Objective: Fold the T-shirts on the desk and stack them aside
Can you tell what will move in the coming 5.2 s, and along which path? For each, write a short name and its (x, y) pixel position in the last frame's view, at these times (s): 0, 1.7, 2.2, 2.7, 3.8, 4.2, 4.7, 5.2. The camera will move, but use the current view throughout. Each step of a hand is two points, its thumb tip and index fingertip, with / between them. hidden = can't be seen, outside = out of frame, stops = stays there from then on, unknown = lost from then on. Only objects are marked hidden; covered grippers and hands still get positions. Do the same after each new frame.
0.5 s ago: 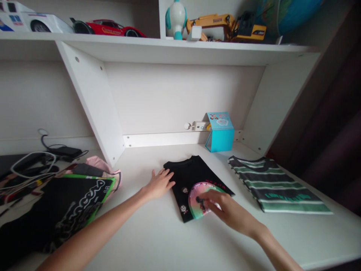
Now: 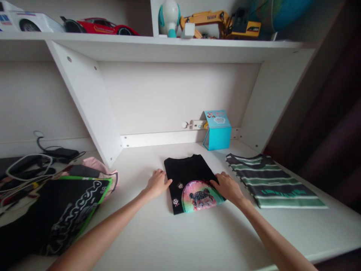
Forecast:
black T-shirt with colorful round print: (193, 184) hidden (244, 182) stops
black T-shirt with white lettering: (56, 212) (56, 212) hidden hidden (168, 161) (217, 152) (197, 192) (195, 188)
left hand: (171, 180)/(169, 178) (120, 180)/(126, 174) unknown

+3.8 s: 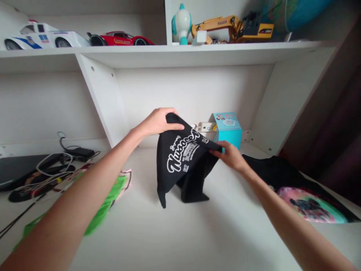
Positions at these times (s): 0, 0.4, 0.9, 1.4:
black T-shirt with white lettering: (185, 160) (234, 153) (209, 193) (207, 189)
left hand: (184, 126)/(179, 122) (162, 149)/(167, 149) (184, 173)/(186, 167) (159, 161)/(160, 154)
right hand: (209, 153)/(212, 152) (237, 186)/(229, 182) (236, 188)/(230, 182) (246, 197)/(238, 194)

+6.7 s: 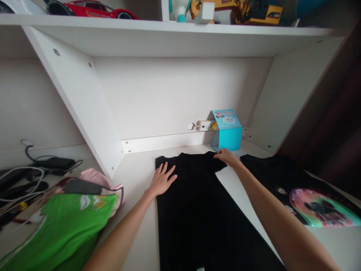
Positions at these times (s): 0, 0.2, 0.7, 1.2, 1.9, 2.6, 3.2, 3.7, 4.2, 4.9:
black T-shirt with white lettering: (200, 211) (195, 214) (190, 219) (187, 215) (185, 198) (190, 219) (194, 235) (200, 220) (182, 189) (190, 155)
left hand: (177, 176)/(175, 166) (177, 177)/(175, 167) (168, 168)/(170, 170) (168, 170)/(169, 171) (166, 170)/(168, 171) (170, 170)/(166, 164) outside (172, 212)/(179, 199) (162, 170)/(161, 169) (161, 153)/(161, 142)
right hand: (210, 151)/(212, 151) (186, 153)/(188, 151) (227, 220)/(227, 216) (229, 252)/(226, 254) (189, 154)/(191, 152) (188, 189)/(188, 174) outside (228, 206)/(218, 201) (191, 163)/(193, 161) (212, 148)/(215, 144)

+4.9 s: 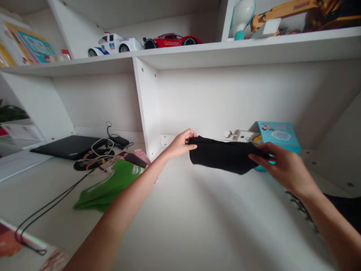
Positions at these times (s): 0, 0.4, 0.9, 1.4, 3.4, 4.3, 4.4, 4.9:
black T-shirt with white lettering: (223, 156) (224, 215) (228, 215) (225, 210) (342, 235) outside stops
green T-shirt with beer mugs: (110, 187) (110, 187) (110, 187) (110, 187) (121, 189) (146, 193) (148, 194) (146, 186)
left hand: (197, 147)/(198, 139) (207, 211)/(214, 194) (200, 205)/(201, 198) (196, 193)/(191, 184) (142, 170)/(146, 168) (146, 165)/(147, 167) (139, 167)/(138, 172) (121, 175)/(123, 175)
right hand: (250, 155)/(253, 152) (244, 205)/(235, 198) (242, 232)/(232, 226) (247, 212)/(246, 203) (315, 208)/(310, 203) (186, 202)/(181, 198) (176, 211)/(172, 206) (158, 216)/(155, 214)

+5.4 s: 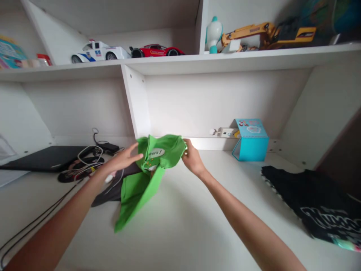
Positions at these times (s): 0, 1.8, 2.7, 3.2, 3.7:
green T-shirt with beer mugs: (152, 166) (218, 160) (213, 198) (206, 196) (209, 199)
pink and dark gray T-shirt: (110, 188) (110, 188) (110, 188) (120, 177) (114, 179)
left hand: (143, 153)/(141, 143) (155, 154)/(160, 156) (191, 173)/(189, 167) (159, 173)/(159, 169) (184, 168)/(180, 162)
right hand: (176, 148)/(177, 143) (296, 175)/(286, 167) (282, 239)/(270, 232) (233, 196)/(227, 193) (230, 166)/(231, 163)

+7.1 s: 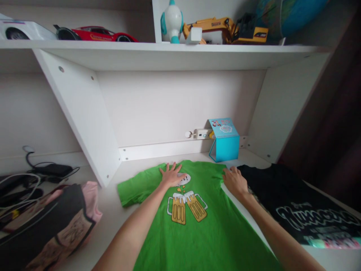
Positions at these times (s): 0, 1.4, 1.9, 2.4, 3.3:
green T-shirt with beer mugs: (189, 220) (198, 230) (204, 223) (204, 222) (198, 220)
left hand: (187, 175)/(182, 165) (137, 163)/(138, 164) (179, 156)/(178, 156) (174, 173)/(174, 167) (178, 181)/(172, 171)
right hand: (221, 176)/(222, 172) outside unknown

